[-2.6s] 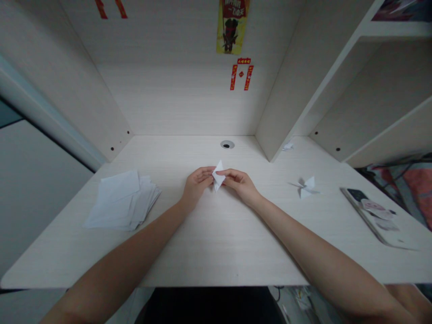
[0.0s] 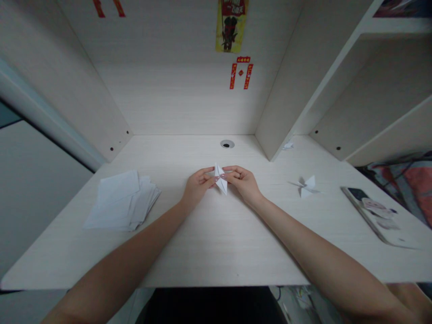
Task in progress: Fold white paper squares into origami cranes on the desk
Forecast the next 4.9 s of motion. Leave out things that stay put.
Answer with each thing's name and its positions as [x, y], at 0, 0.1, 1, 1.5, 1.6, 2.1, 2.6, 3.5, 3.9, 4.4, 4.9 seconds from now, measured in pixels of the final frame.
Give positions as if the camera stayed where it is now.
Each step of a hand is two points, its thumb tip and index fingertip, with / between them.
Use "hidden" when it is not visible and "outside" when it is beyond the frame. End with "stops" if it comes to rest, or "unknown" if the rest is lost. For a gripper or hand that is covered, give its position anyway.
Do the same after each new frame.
partly folded white origami paper: [221, 179] [221, 179] [219, 183] [218, 182] [218, 182] [217, 185] [218, 185] [218, 182] [216, 180] [214, 175] [211, 172]
left hand: [220, 178]/[217, 169] [220, 179]/[218, 171] [219, 177]/[219, 180] [217, 176]/[218, 180] [218, 177]/[218, 180] [215, 174]/[218, 179] [213, 172]/[217, 174] [218, 175]/[220, 181] [216, 174]/[218, 177] [217, 174]/[213, 185] [212, 171]/[214, 176]
right hand: [223, 176]/[223, 171] [223, 176]/[223, 171] [220, 179]/[220, 172] [216, 184]/[217, 188] [216, 184]/[219, 191] [215, 186]/[217, 194] [215, 187]/[217, 194] [215, 186]/[214, 189] [214, 187]/[213, 192] [214, 186]/[212, 188] [216, 183]/[214, 185]

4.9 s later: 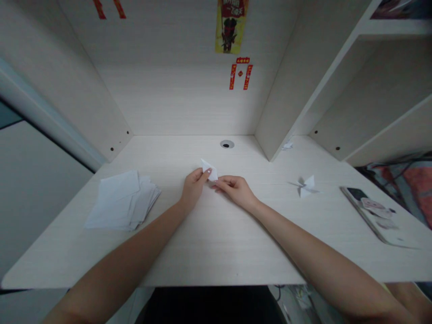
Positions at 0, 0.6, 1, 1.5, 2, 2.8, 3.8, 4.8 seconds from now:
partly folded white origami paper: [211, 172] [216, 179] [219, 171] [220, 172] [218, 172] [220, 171] [222, 173] [223, 173]
left hand: [212, 171]/[213, 176] [219, 178]/[213, 165] [214, 174]/[209, 164] [215, 174]/[214, 167] [217, 178]/[217, 168] [216, 176]/[216, 172] [219, 176]/[220, 175] [216, 176]/[217, 170]
right hand: [216, 183]/[214, 185] [221, 179]/[217, 175] [224, 175]/[222, 169] [220, 180]/[219, 173] [221, 181]/[219, 172] [222, 179]/[219, 173] [225, 174]/[222, 175] [223, 175]/[223, 167]

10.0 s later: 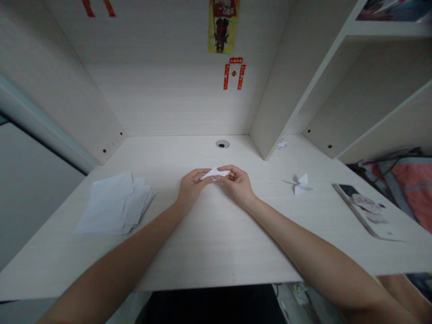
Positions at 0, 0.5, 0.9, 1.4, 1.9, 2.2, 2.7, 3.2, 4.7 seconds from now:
left hand: [216, 178]/[212, 171] [214, 178]/[212, 168] [216, 180]/[214, 170] [215, 177]/[214, 179] [213, 173]/[211, 178] [213, 175]/[211, 182] [214, 178]/[203, 169] [212, 176]/[211, 173] [213, 177]/[211, 175]
right hand: [217, 177]/[218, 171] [221, 174]/[222, 165] [222, 172]/[228, 156] [219, 176]/[218, 159] [216, 178]/[213, 171] [213, 181]/[211, 174] [215, 177]/[213, 171] [216, 177]/[213, 174] [217, 177]/[215, 176]

